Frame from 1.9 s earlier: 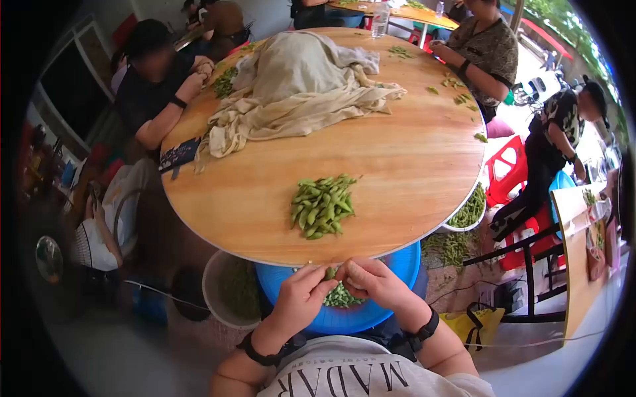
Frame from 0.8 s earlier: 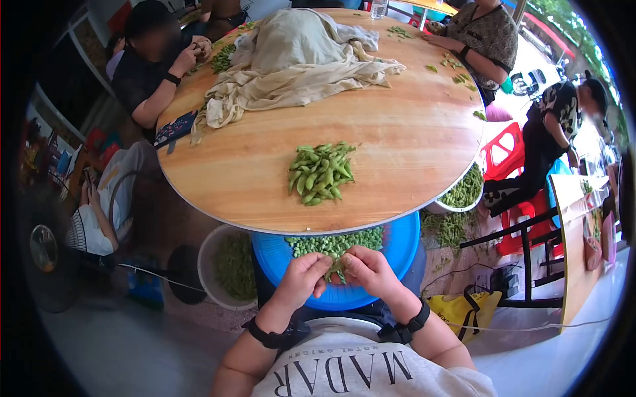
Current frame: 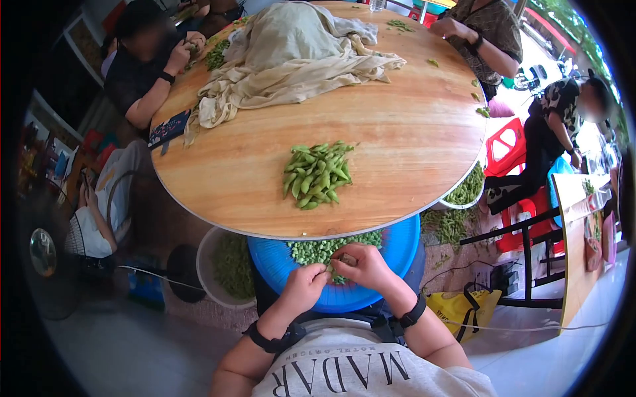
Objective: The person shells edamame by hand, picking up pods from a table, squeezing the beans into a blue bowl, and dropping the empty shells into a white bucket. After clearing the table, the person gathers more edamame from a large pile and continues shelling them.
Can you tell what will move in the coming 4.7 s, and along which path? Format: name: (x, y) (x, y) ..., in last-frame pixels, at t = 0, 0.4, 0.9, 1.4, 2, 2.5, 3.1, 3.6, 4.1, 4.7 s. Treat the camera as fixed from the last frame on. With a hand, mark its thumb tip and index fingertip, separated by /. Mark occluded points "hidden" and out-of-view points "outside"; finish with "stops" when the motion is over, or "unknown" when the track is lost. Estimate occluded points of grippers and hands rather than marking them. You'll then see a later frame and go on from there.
green edamame pod: (330, 268) (330, 270) (327, 265) (320, 284) (289, 278) (254, 267) (263, 263) hidden hidden hidden
green edamame pod: hidden hidden hidden hidden hidden hidden hidden (328, 180) (339, 222) (336, 239)
left hand: (327, 271)/(328, 273) (326, 274)/(324, 278) (323, 277)/(325, 281) (317, 284)/(320, 263) (282, 279)/(285, 269) (257, 264)/(258, 263) (270, 265)/(266, 263) (268, 231)/(263, 213) (336, 234)/(333, 225) (336, 249)/(330, 241)
right hand: (336, 264)/(336, 257) (337, 276)/(333, 267) (343, 266)/(340, 258) (324, 282)/(323, 276) (318, 251)/(314, 241) (284, 244)/(283, 233) (323, 278)/(325, 272) (334, 186)/(331, 178) (363, 208)/(350, 222) (342, 232)/(340, 247)

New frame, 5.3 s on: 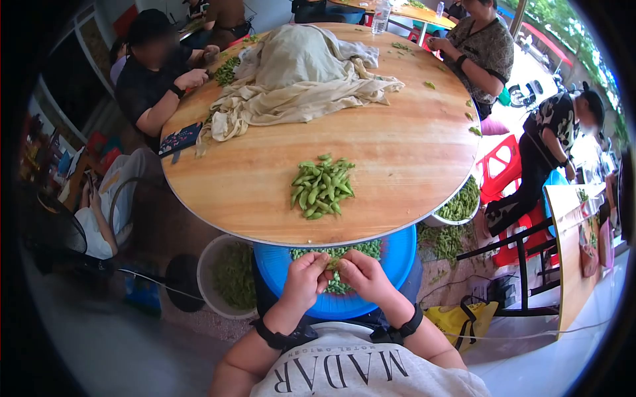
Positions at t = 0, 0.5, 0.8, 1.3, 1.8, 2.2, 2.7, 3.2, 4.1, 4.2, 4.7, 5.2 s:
green edamame pod: (333, 265) (336, 275) (336, 281) (335, 275) (334, 278) (257, 261) hidden hidden hidden hidden hidden hidden
green edamame pod: hidden hidden hidden hidden hidden hidden (347, 189) (342, 232) (323, 263) (323, 270) (327, 277) (236, 276)
left hand: (324, 254)/(330, 262) (337, 270)/(337, 280) (333, 270)/(332, 277) (329, 275)/(332, 273) (330, 278)/(336, 274) (253, 264)/(257, 257) (303, 235)/(308, 229) (338, 239)/(341, 233) (322, 268)/(323, 266) (316, 264)/(320, 267) (322, 275)/(324, 278) (235, 275)/(234, 271)
right hand: (340, 263)/(338, 269) (336, 284)/(341, 272) (337, 284)/(339, 270) (342, 279)/(340, 270) (339, 279)/(341, 273) (350, 210)/(352, 204) (348, 187)/(348, 180) (353, 226)/(348, 226) (326, 259)/(329, 270) (325, 264)/(329, 274) (331, 281)/(333, 274) (344, 308)/(347, 305)

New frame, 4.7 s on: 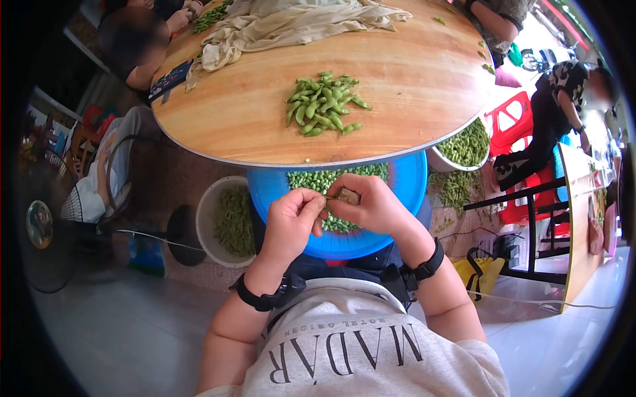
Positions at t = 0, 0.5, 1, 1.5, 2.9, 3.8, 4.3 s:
green edamame pod: (327, 201) (229, 214) hidden hidden hidden hidden hidden
green edamame pod: (351, 128) (351, 128) (351, 128) (346, 150) (335, 196) (339, 204) (341, 207)
left hand: (322, 198)/(324, 203) (227, 212)/(227, 209) (226, 213)/(223, 206) (331, 166)/(329, 146) (328, 190)/(330, 195) (332, 201)/(332, 204) (339, 198)/(340, 205)
right hand: (332, 205)/(334, 198) (348, 246)/(352, 243) (361, 200)/(362, 192) (359, 149)/(358, 147) (339, 183)/(343, 199) (352, 201)/(356, 191) (346, 204)/(344, 195)

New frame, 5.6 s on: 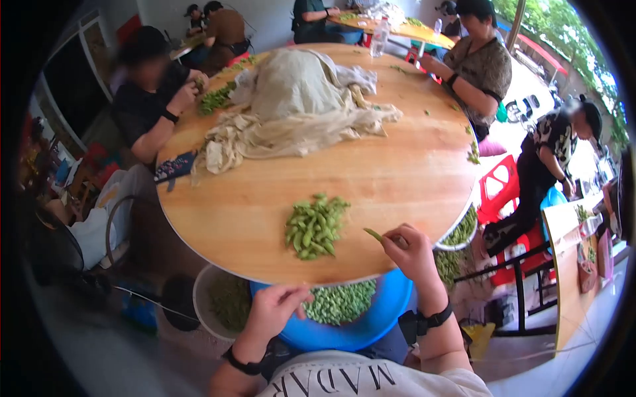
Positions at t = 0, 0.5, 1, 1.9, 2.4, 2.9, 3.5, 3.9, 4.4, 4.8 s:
green edamame pod: (375, 235) (335, 287) (328, 295) (326, 295) (327, 302) (330, 313) (326, 316) (307, 301) (310, 307) (265, 310)
green edamame pod: hidden hidden hidden hidden hidden hidden hidden hidden (316, 298) (340, 307)
left hand: (303, 293)/(307, 288) (331, 291)/(335, 287) (324, 300)/(324, 299) (320, 299)/(325, 303) (325, 306)/(328, 305) (320, 318)/(320, 318) (321, 317)/(317, 307) (297, 307)/(298, 295) (300, 309)/(305, 300) (259, 315)/(262, 306)
right hand: (384, 243)/(385, 238) (360, 285)/(352, 289) (331, 292)/(331, 308) (331, 304)/(335, 309) (332, 305)/(332, 298) (341, 309)/(342, 304) (333, 317)/(328, 310) (342, 262)/(347, 258) (322, 307)/(319, 297) (337, 311)/(337, 305)

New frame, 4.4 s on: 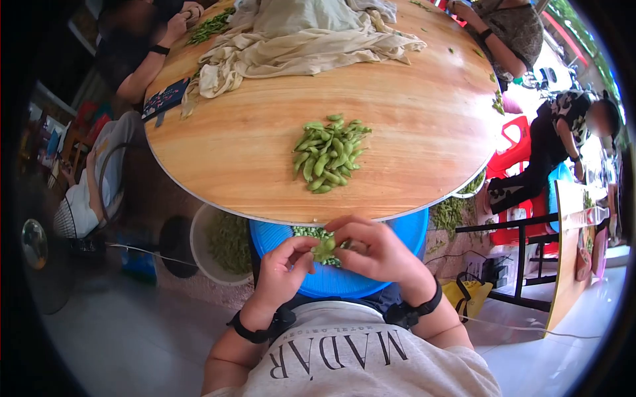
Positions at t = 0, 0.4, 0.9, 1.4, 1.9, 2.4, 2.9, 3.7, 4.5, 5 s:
green edamame pod: (321, 251) (268, 256) hidden hidden hidden hidden hidden hidden hidden hidden
green edamame pod: (333, 242) (356, 252) (336, 271) (342, 273) (336, 272) (340, 271) (338, 269) hidden hidden hidden
green edamame pod: hidden hidden hidden hidden hidden hidden hidden (338, 199) (359, 252) (347, 273)
left hand: (311, 255)/(316, 244) (261, 261)/(264, 251) (332, 277)/(335, 265) (338, 278)/(337, 271) (335, 277)/(336, 273) (334, 265)/(335, 270) (331, 272)/(333, 270) (324, 206)/(327, 189) (355, 261)/(356, 248) (335, 254)/(341, 264)
right hand: (340, 254)/(337, 242) (353, 257)/(353, 249) (340, 276)/(338, 279) (349, 263)/(344, 285) (338, 268)/(342, 280) (346, 268)/(348, 280) (345, 278)/(345, 265) (357, 205)/(353, 196) (371, 236)/(358, 256) (347, 269)/(353, 273)

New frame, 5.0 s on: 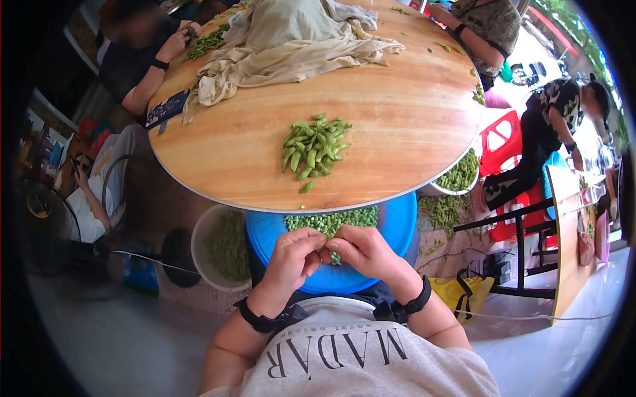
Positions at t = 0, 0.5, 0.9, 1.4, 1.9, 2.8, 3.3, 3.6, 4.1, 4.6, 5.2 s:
green edamame pod: (307, 187) (307, 187) (307, 187) (307, 187) (306, 186) (326, 252) (334, 241) (329, 239) (325, 242) (324, 263) (315, 261)
left hand: (320, 234)/(327, 244) (326, 245)/(334, 244) (324, 251)/(326, 247) (326, 260)/(325, 248) (229, 260)/(226, 253) (325, 257)/(329, 256) (328, 246)/(329, 240) (326, 246)/(325, 238) (325, 244)/(322, 242) (322, 255)/(324, 260) (308, 264)/(311, 266)
right hand: (331, 246)/(338, 251) (343, 248)/(345, 250) (338, 247)/(340, 238) (334, 257)/(334, 253) (319, 193)/(313, 184) (340, 258)/(336, 251) (340, 230)/(338, 252) (333, 232)/(330, 249) (329, 234)/(327, 247) (327, 259)/(341, 251) (331, 263)/(332, 258)

